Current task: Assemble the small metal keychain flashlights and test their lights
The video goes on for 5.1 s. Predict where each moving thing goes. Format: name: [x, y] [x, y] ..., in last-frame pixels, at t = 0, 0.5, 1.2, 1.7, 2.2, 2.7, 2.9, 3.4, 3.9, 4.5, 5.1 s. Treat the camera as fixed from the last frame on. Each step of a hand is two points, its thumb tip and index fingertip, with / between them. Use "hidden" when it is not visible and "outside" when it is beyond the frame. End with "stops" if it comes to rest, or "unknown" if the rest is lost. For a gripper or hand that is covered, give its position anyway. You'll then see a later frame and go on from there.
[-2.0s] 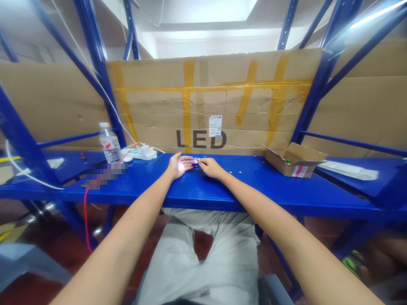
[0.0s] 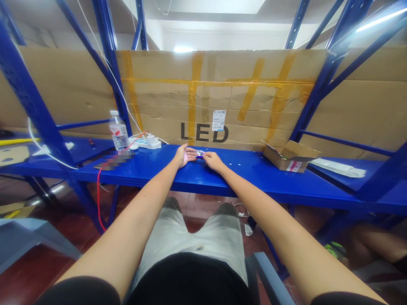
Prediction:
left hand: [187, 144]/[198, 149] [187, 143]/[198, 149] [185, 140]/[198, 148] [186, 141]/[198, 148] [186, 141]/[198, 149] [187, 141]/[198, 150] [187, 141]/[198, 150] [199, 157]/[199, 154] [197, 159]/[197, 156] [187, 154]/[188, 153] [187, 158]/[179, 152]
right hand: [203, 155]/[205, 161] [204, 154]/[204, 157] [199, 157]/[197, 159] [199, 157]/[198, 160] [198, 157]/[196, 158] [199, 157]/[196, 158] [199, 158]/[199, 158] [205, 161]/[202, 155] [210, 159]/[207, 159] [215, 158]/[212, 155] [215, 158]/[219, 156]

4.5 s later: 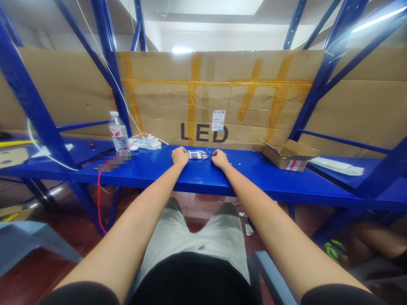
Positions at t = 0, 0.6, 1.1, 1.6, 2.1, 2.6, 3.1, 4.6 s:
left hand: [187, 154]/[188, 153] [187, 158]/[179, 153] [187, 159]/[180, 154] [188, 158]/[182, 154] [191, 157]/[193, 155] [196, 160]/[191, 159] [195, 154]/[196, 153] [199, 156]/[198, 159]
right hand: [215, 159]/[212, 155] [215, 158]/[220, 156] [213, 157]/[219, 155] [213, 157]/[220, 156] [211, 156]/[213, 157] [202, 160]/[203, 156] [204, 155]/[205, 154] [202, 160]/[202, 161]

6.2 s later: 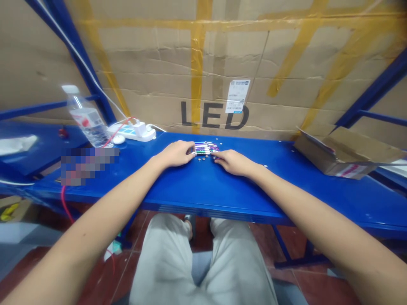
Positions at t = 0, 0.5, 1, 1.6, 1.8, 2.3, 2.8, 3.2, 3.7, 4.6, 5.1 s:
left hand: [194, 154]/[194, 153] [200, 155]/[199, 155] [207, 158]/[204, 161] [206, 156]/[206, 160] [206, 158]/[205, 159] [206, 156]/[205, 159] [205, 155]/[203, 158] [202, 155]/[203, 159] [201, 158]/[204, 161] [211, 157]/[212, 156] [208, 153]/[210, 153]
right hand: [215, 160]/[209, 156] [216, 159]/[212, 157] [216, 160]/[216, 160] [217, 161]/[215, 164] [217, 161]/[216, 165] [217, 162]/[217, 165] [217, 161]/[217, 165] [217, 161]/[216, 164] [220, 159]/[219, 161] [215, 151]/[219, 155] [219, 155]/[215, 154]

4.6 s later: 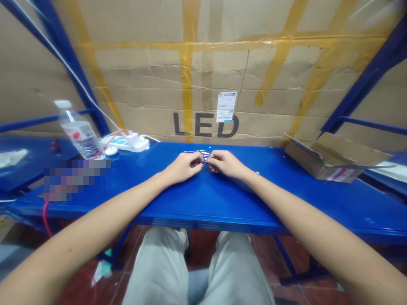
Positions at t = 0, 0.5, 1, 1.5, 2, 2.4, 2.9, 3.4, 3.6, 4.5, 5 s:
purple carabiner end cap: hidden hidden hidden hidden [215, 164] [218, 168] [219, 168] [221, 176] stops
left hand: [202, 165]/[203, 165] [199, 162]/[201, 162] [199, 164]/[201, 167] [201, 163]/[203, 166] [193, 155]/[197, 152] [206, 170]/[205, 170] [188, 160]/[187, 161] [183, 169]/[186, 165] [185, 167]/[187, 164] [185, 165]/[185, 167] [193, 164]/[192, 165]
right hand: [206, 160]/[210, 164] [210, 163]/[206, 162] [207, 163]/[199, 166] [207, 164]/[201, 167] [214, 162]/[208, 162] [218, 167]/[220, 170] [217, 166]/[218, 169] [217, 169]/[220, 173] [215, 166]/[217, 169] [223, 162]/[223, 164] [209, 164]/[208, 164]

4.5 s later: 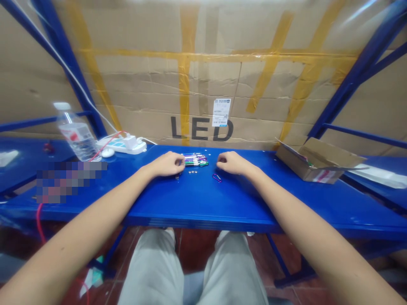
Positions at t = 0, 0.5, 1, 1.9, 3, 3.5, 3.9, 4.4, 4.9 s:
left hand: [183, 167]/[182, 169] [190, 166]/[189, 167] [192, 160]/[196, 159] [198, 163]/[203, 164] [192, 164]/[193, 168] [190, 165]/[191, 168] [185, 164]/[187, 168] [183, 156]/[183, 154] [182, 164]/[177, 164]
right hand: [219, 164]/[219, 166] [205, 166]/[204, 167] [203, 164]/[203, 165] [203, 163]/[200, 165] [208, 159]/[206, 160] [207, 160]/[205, 161] [208, 160]/[206, 161] [211, 158]/[208, 159] [214, 159]/[211, 160]

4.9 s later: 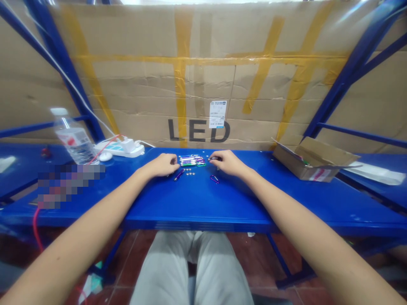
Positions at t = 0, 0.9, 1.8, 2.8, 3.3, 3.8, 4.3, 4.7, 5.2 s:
purple metal flashlight body: [179, 175] [167, 177] hidden hidden hidden hidden hidden [166, 173] [166, 173]
blue carabiner end cap: hidden hidden [204, 159] [202, 161] [206, 159] [210, 157] [213, 155] [225, 157] hidden
left hand: [179, 166]/[175, 166] [172, 168]/[170, 167] [196, 162]/[194, 161] [195, 161]/[195, 161] [198, 164]/[194, 164] [199, 167]/[197, 167] [195, 161]/[195, 159] [212, 163]/[214, 164] [214, 162]/[212, 163]
right hand: [212, 161]/[208, 162] [211, 163]/[208, 160] [200, 161]/[204, 159] [202, 164]/[199, 166] [203, 167]/[198, 170] [203, 170]/[198, 173] [216, 156]/[214, 160] [226, 158]/[228, 160] [222, 176]/[224, 174]

